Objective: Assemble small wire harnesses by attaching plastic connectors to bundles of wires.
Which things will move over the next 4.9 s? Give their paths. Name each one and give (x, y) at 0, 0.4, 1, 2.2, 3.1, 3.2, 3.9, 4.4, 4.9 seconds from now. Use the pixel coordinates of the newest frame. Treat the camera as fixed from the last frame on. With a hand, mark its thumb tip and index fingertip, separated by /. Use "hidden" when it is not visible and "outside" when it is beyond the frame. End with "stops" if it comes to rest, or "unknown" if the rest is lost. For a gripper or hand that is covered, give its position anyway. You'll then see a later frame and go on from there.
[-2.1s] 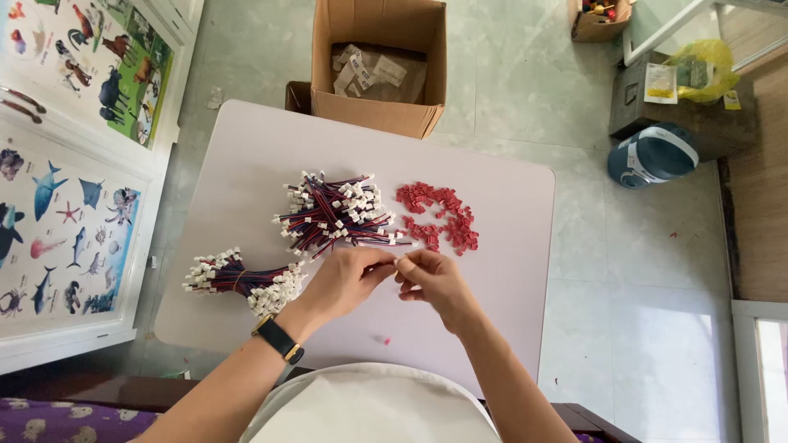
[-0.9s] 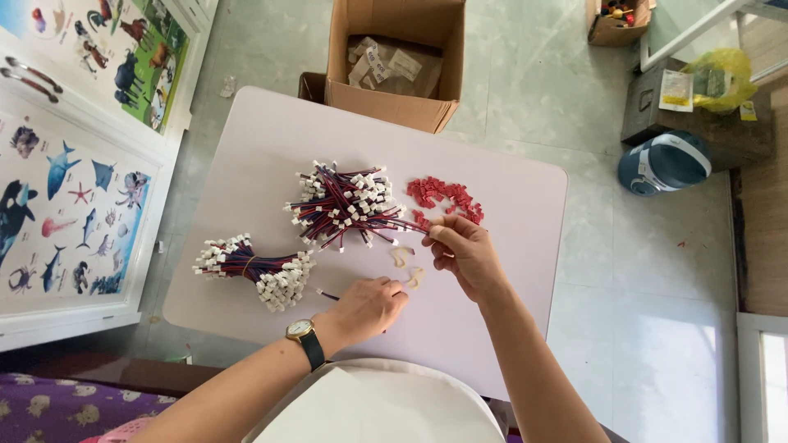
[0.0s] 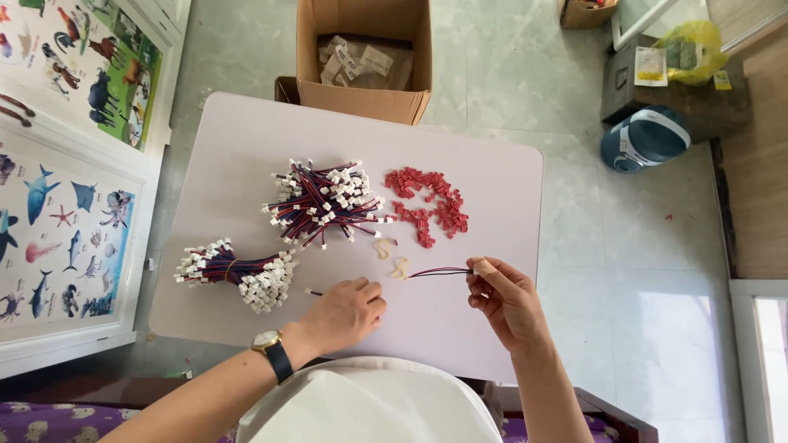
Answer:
red-blue wire with white connectors: (440, 271) (405, 301) (401, 292) (369, 289) (395, 239) (401, 243) (393, 252) (399, 258) (370, 267)
left hand: (378, 319)/(370, 315) (407, 293)/(404, 292) (407, 287)/(413, 280) (388, 297)/(391, 287) (396, 241)/(393, 243) (395, 241)/(395, 243) (408, 266)/(409, 266) (414, 271)/(420, 265) (395, 274)/(399, 270)
right hand: (483, 264)/(472, 264) (425, 286)/(417, 289) (422, 280)/(410, 282) (396, 288)/(390, 296) (422, 285)/(417, 284) (422, 290)/(421, 289) (416, 261)/(411, 264) (426, 260)/(422, 261) (401, 263)/(392, 273)

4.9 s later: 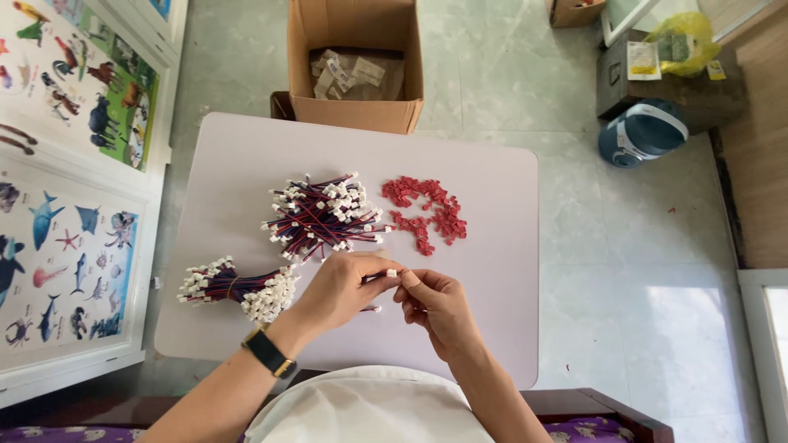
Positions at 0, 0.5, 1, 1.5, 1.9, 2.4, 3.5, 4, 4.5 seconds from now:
small bunch of wires with white connectors: hidden (319, 238) (406, 243) (431, 255) (415, 262) (413, 266) (364, 200) (399, 208) (454, 228)
red-blue wire with white connectors: hidden hidden (379, 303) (427, 280) (429, 277) (426, 277) hidden hidden hidden
red-blue wire with white connectors: hidden hidden hidden hidden hidden hidden hidden (374, 250) (436, 279)
left hand: (398, 282)/(403, 278) (321, 242)/(318, 242) (407, 248)/(406, 245) (437, 266)/(432, 258) (435, 274)/(437, 266) (421, 276)/(435, 267) (375, 210)/(367, 206) (406, 217)/(403, 216) (457, 238)/(447, 230)
right hand: (405, 271)/(397, 281) (394, 275)/(391, 271) (413, 303)/(409, 298) (440, 273)/(432, 276) (435, 267)/(428, 270) (438, 266)/(430, 274) (433, 278)/(428, 274) (376, 259)/(377, 253) (466, 279)/(456, 279)

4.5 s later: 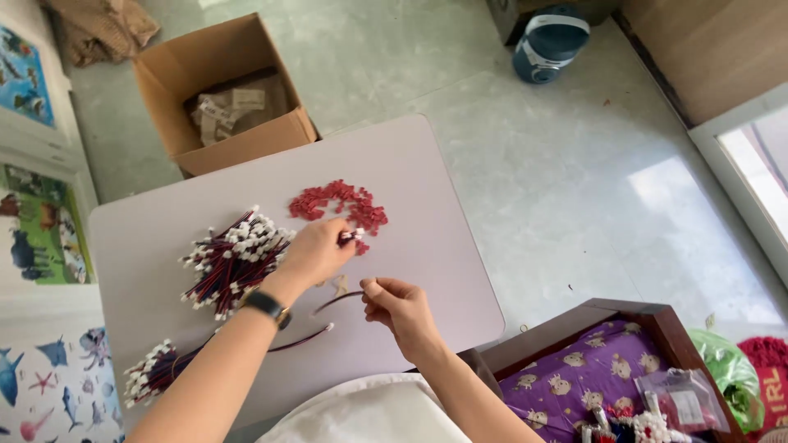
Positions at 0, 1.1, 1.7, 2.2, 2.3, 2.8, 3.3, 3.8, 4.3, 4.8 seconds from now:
small bunch of wires with white connectors: (348, 235) (313, 281) (279, 312) (243, 333) (217, 327) (315, 253) (358, 246) (287, 295) (278, 315) (210, 313)
red-blue wire with white connectors: (339, 298) (335, 284) (302, 312) hidden hidden hidden hidden hidden hidden hidden
red-blue wire with white connectors: hidden hidden hidden (247, 290) (260, 289) (294, 309) (347, 288) (308, 299) (296, 315) hidden
left hand: (353, 245)/(344, 239) (338, 282)/(343, 278) (301, 313)/(306, 302) (255, 339)/(264, 322) (228, 329)/(240, 322) (317, 262)/(318, 258) (358, 254)/(362, 248) (309, 302)/(318, 290) (303, 314)/(301, 315) (222, 308)/(239, 299)
right hand: (365, 286)/(362, 287) (343, 272)/(341, 279) (309, 301)/(312, 307) (271, 318)/(282, 325) (272, 284)/(278, 277) (319, 315)/(323, 304) (378, 269)/(369, 278) (330, 288)/(327, 286) (322, 293)/(322, 301) (290, 273)/(285, 253)

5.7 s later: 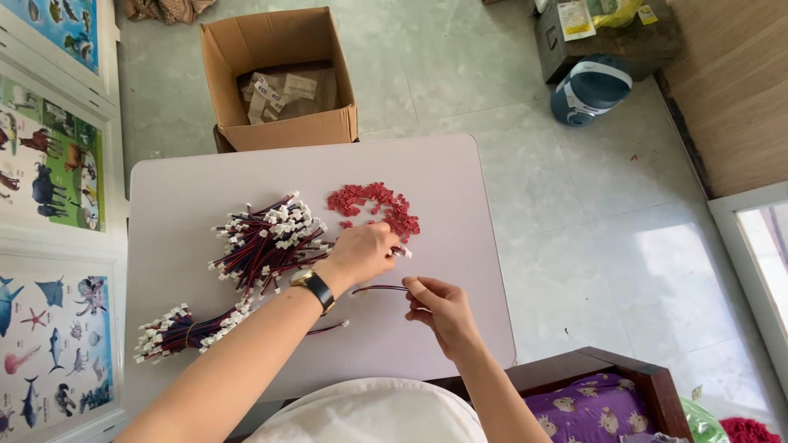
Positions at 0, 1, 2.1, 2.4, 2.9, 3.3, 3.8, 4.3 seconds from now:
small bunch of wires with white connectors: (396, 251) (368, 254) (240, 252) (296, 231) (408, 240) (369, 269) (334, 271) (335, 279)
red-blue wire with white connectors: (379, 287) (386, 265) hidden hidden hidden hidden hidden hidden
red-blue wire with white connectors: hidden hidden (316, 260) (317, 255) (392, 280) (380, 279) (360, 276) (358, 285)
left hand: (387, 255)/(386, 254) (388, 268)/(383, 265) (259, 243)/(273, 248) (313, 236)/(304, 236) (400, 247)/(392, 246) (376, 276)/(371, 272) (361, 281)/(361, 277) (355, 284)/(359, 279)
right hand: (407, 282)/(404, 285) (394, 264)/(399, 239) (341, 266)/(340, 253) (338, 267)/(334, 254) (419, 280)/(417, 281) (394, 265)/(391, 270) (376, 273)/(368, 271) (363, 280)/(363, 285)

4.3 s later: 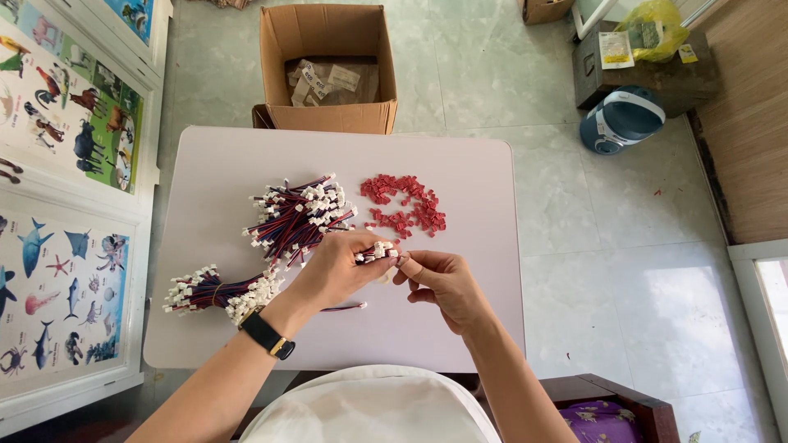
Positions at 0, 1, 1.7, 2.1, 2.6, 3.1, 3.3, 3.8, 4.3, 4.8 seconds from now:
small bunch of wires with white connectors: (376, 252) (283, 231) (422, 226) (438, 228) (429, 237) (389, 241) (387, 247) (358, 271) (319, 224) (381, 207)
red-blue wire with white connectors: hidden (330, 244) (400, 259) (408, 260) (429, 258) (406, 255) (401, 256) (374, 270) hidden hidden
left hand: (394, 259)/(398, 255) (301, 233)/(300, 252) (410, 226)/(408, 222) (425, 230)/(430, 225) (433, 247)/(426, 244) (397, 261)/(397, 255) (396, 263)/(403, 252) (364, 284)/(375, 268) (341, 238)/(331, 232) (369, 212)/(370, 208)
right hand: (399, 258)/(396, 265) (346, 240)/(350, 235) (432, 274)/(428, 265) (426, 268)/(422, 267) (447, 245)/(436, 251) (416, 254)/(426, 232) (409, 256)/(404, 262) (376, 266)/(374, 274) (390, 201)/(370, 202) (417, 225)/(407, 220)

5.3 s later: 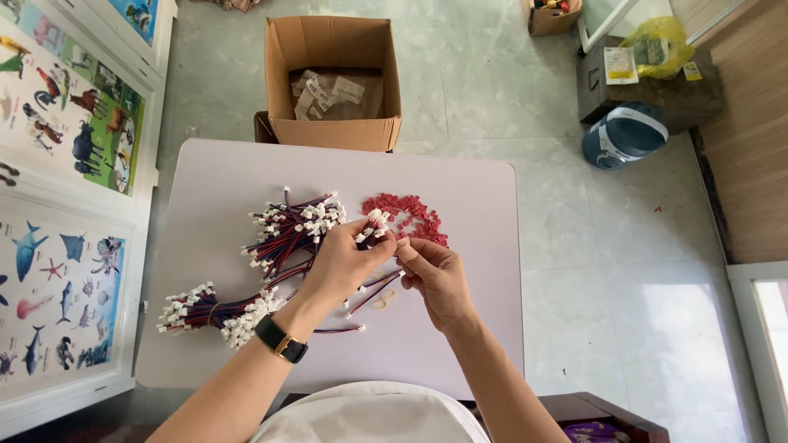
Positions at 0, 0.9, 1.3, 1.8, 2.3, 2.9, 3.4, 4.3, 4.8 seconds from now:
small bunch of wires with white connectors: (372, 228) (377, 265) (380, 275) (378, 266) (391, 222) (414, 238) (399, 248) (398, 254) (353, 202)
red-blue wire with white connectors: (388, 255) (395, 268) (395, 271) hidden hidden hidden hidden hidden hidden
red-blue wire with white connectors: hidden hidden hidden (395, 277) (401, 272) (422, 260) (419, 258) (416, 256) hidden
left hand: (396, 245)/(390, 250) (389, 279)/(394, 270) (385, 281)/(394, 276) (372, 277)/(388, 268) (370, 222)/(375, 221) (421, 252)/(420, 249) (422, 254)/(421, 254) (415, 261)/(410, 263) (361, 212)/(363, 216)
right hand: (401, 245)/(394, 247) (398, 264)/(392, 267) (396, 269)/(392, 273) (410, 272)/(411, 274) (429, 270)/(429, 263) (434, 258)/(431, 250) (426, 255)/(420, 260) (420, 255)/(414, 256) (421, 273)/(419, 260)

